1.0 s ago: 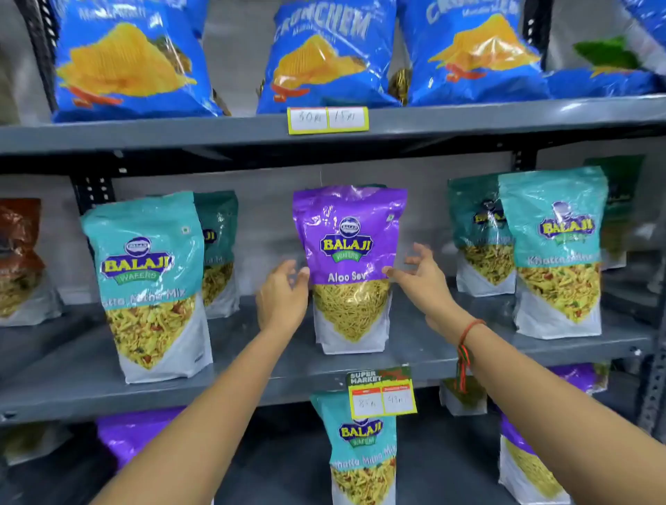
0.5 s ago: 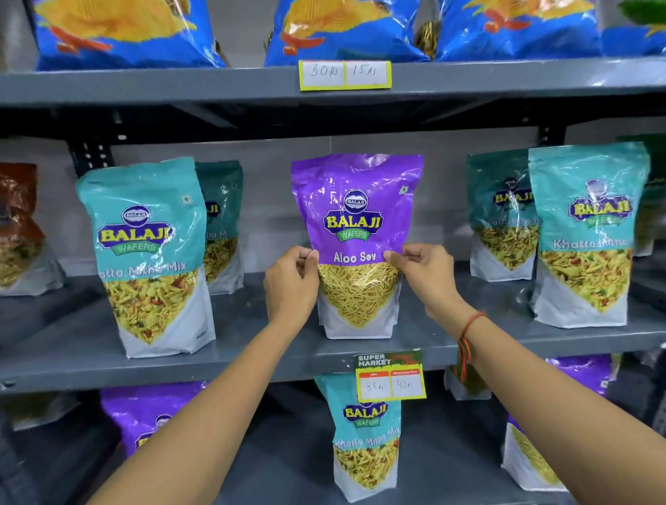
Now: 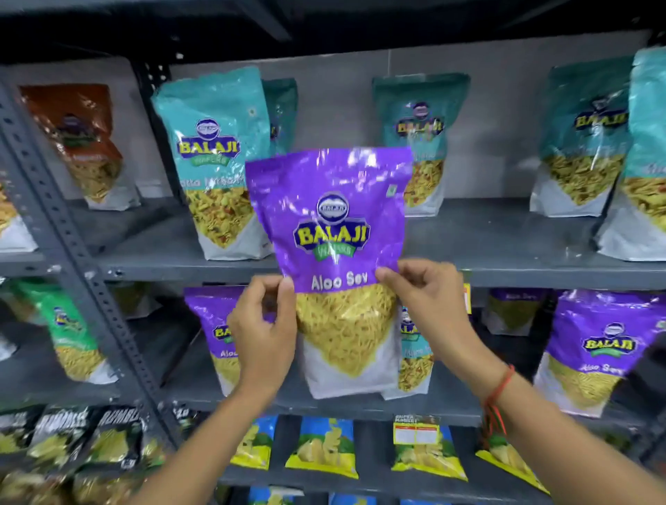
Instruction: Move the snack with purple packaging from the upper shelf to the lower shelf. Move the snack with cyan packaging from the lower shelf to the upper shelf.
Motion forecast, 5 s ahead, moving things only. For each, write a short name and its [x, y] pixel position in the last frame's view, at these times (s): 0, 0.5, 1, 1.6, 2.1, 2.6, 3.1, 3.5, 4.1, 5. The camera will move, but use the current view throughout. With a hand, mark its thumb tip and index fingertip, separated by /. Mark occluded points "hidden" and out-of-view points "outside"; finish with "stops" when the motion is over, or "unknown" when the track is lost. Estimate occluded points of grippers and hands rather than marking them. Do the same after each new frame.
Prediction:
purple Balaji Aloo Sev pouch: [339, 273] [317, 355] [314, 345] stops
cyan Balaji Khatta Mitha pouch: [415, 349] [415, 349] [415, 349] [415, 349] [412, 355] [430, 385] [418, 173] [408, 176] [406, 178] [426, 171]
left hand: [284, 281]/[290, 294] [282, 356]/[282, 369] [284, 348]/[286, 356] [377, 345]/[368, 340] [387, 350]/[385, 365] [391, 375]/[391, 385] [372, 154]/[372, 167] [376, 151]/[377, 155] [398, 255]/[375, 224] [413, 248]/[385, 217]
right hand: [376, 269]/[389, 291] [341, 360]/[350, 369] [337, 347]/[338, 348] [432, 345]/[437, 340] [446, 352]/[442, 358] [476, 374]/[469, 380] [471, 155]/[475, 174] [454, 162]/[447, 167] [426, 255]/[428, 208] [444, 246]/[464, 203]

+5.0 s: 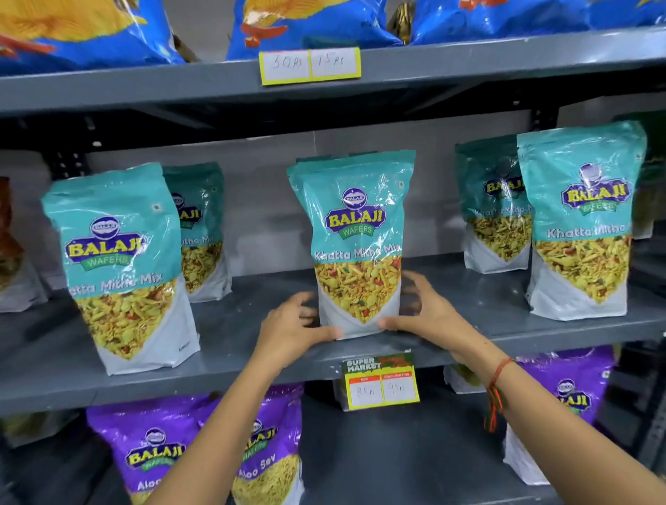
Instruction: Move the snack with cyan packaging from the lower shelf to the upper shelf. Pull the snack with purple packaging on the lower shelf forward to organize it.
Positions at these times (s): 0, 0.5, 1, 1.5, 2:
purple Balaji Aloo Sev pouch: [264, 454] [264, 454] [260, 454] [275, 455] [355, 440]
left hand: [346, 336]/[318, 298] [241, 433]/[221, 402] outside/[231, 486] outside/[253, 482] [360, 488]/[338, 466]
right hand: [380, 328]/[397, 276] [309, 424]/[321, 380] outside/[292, 464] outside/[303, 467] [370, 484]/[379, 447]

